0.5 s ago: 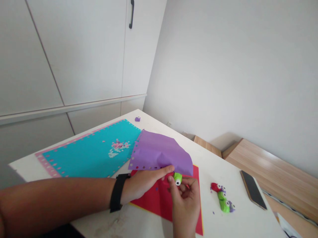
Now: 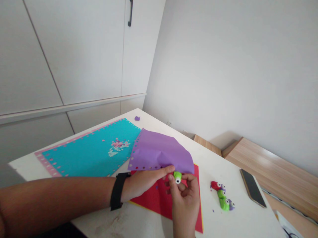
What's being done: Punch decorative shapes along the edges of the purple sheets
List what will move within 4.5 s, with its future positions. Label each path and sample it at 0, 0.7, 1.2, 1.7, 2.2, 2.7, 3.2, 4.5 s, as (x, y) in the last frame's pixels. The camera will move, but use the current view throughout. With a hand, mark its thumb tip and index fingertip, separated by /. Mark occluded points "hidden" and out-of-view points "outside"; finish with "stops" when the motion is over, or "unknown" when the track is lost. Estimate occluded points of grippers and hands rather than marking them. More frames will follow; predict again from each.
green craft punch: (178, 177) (178, 173) (178, 173) (177, 171) (178, 170) (177, 171) (177, 170) (175, 168)
left hand: (173, 166)/(172, 164) (172, 164)/(172, 164) (172, 164)/(162, 179) (172, 165)/(164, 177) (173, 165)/(168, 177) (173, 166)/(166, 176) (173, 166)/(164, 178) (171, 162)/(166, 173)
right hand: (171, 178)/(180, 179) (173, 177)/(181, 176) (173, 179)/(182, 176) (176, 177)/(181, 175) (180, 172)/(179, 169) (178, 173)/(177, 172) (178, 173)/(176, 171) (177, 171)/(175, 166)

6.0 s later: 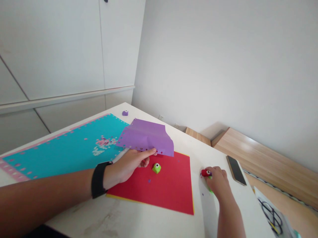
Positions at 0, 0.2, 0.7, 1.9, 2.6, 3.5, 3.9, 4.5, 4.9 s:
purple paper sheet: (148, 136) (147, 137) (145, 135) (139, 128) (178, 168) (176, 165) (177, 165) (175, 157) (178, 158)
red craft punch: (205, 173) (202, 162) (175, 170) hidden hidden (196, 199) (190, 204) (191, 198) (192, 195)
left hand: (156, 150)/(148, 164) (156, 149)/(148, 163) (156, 144)/(150, 157) (150, 137)/(147, 146) (163, 168)/(165, 167) (165, 173)/(161, 162) (165, 179)/(162, 170) (163, 166)/(161, 163) (162, 166)/(162, 163)
right hand: (208, 175)/(205, 170) (201, 166)/(201, 161) (175, 166)/(172, 168) (151, 147)/(151, 144) (192, 167)/(188, 167) (191, 202)/(189, 191) (196, 207)/(191, 195) (196, 202)/(193, 194) (194, 200)/(193, 191)

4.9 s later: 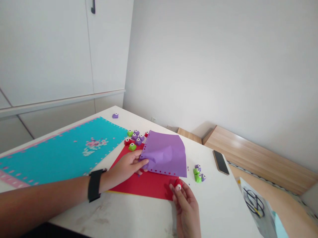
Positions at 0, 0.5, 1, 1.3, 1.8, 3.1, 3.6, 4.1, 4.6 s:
purple paper sheet: (164, 153) (165, 155) (166, 155) (166, 155) (167, 158) (166, 160) stops
left hand: (150, 161)/(150, 159) (149, 162)/(150, 161) (149, 163)/(150, 161) (150, 162)/(150, 162) (150, 165)/(150, 166) (149, 168)/(146, 171) (149, 171)/(147, 172) (150, 172)/(148, 173) (150, 170)/(149, 170)

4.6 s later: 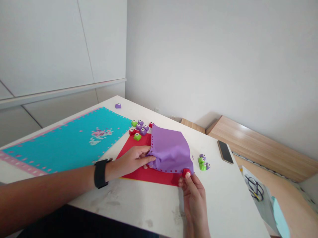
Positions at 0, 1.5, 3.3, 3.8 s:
purple paper sheet: (170, 149) (168, 147) (164, 147) (167, 144)
left hand: (156, 159)/(155, 159) (154, 151)/(156, 144) (153, 160)/(154, 155) (155, 155)/(156, 149)

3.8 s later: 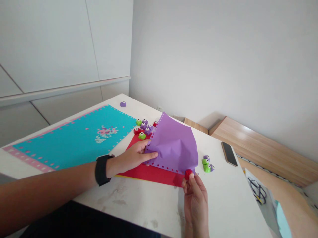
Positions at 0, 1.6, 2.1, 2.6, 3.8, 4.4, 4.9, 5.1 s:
purple paper sheet: (172, 144) (167, 141) (171, 138) (184, 174) (176, 151) (165, 144) stops
red craft punch: (189, 174) hidden hidden hidden (127, 137) stops
green craft punch: (207, 169) (207, 169) (207, 169) (207, 169) (207, 169) (207, 169) (215, 165) (209, 153)
left hand: (160, 155)/(160, 149) (156, 143)/(159, 141) (155, 142)/(159, 141) (153, 172)/(169, 159) (153, 148)/(154, 135) (153, 147)/(149, 133) (153, 148)/(153, 142) (153, 146)/(152, 142)
right hand: (191, 175)/(190, 174) (178, 160)/(178, 162) unknown

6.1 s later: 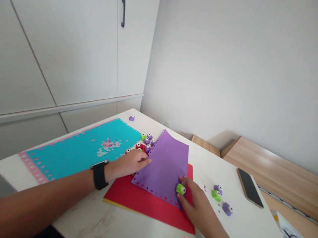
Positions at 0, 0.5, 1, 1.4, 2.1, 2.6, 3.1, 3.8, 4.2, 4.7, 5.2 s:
purple paper sheet: (165, 167) (167, 167) (166, 169) (167, 143) (166, 134) (167, 133) (167, 133) (167, 132) (167, 135) (168, 135) (163, 146)
green craft punch: (181, 190) (175, 184) (176, 178) (190, 175) stops
left hand: (153, 159)/(144, 166) (157, 162)/(154, 159) (155, 160)/(147, 162) (151, 146)/(150, 147) (148, 142)/(142, 146) (148, 142)/(141, 147) (149, 142)/(141, 147) (148, 142)/(140, 147) (149, 143)/(143, 147) (154, 150)/(154, 141) (156, 159)/(157, 151)
right hand: (182, 195)/(180, 184) (173, 191)/(174, 171) (174, 184)/(174, 176) (186, 178)/(189, 179) (182, 180)/(188, 185) (182, 180)/(187, 184) (183, 179)/(187, 185) (183, 178)/(188, 184) (184, 178)/(188, 181) (184, 178)/(189, 180) (183, 179)/(185, 174)

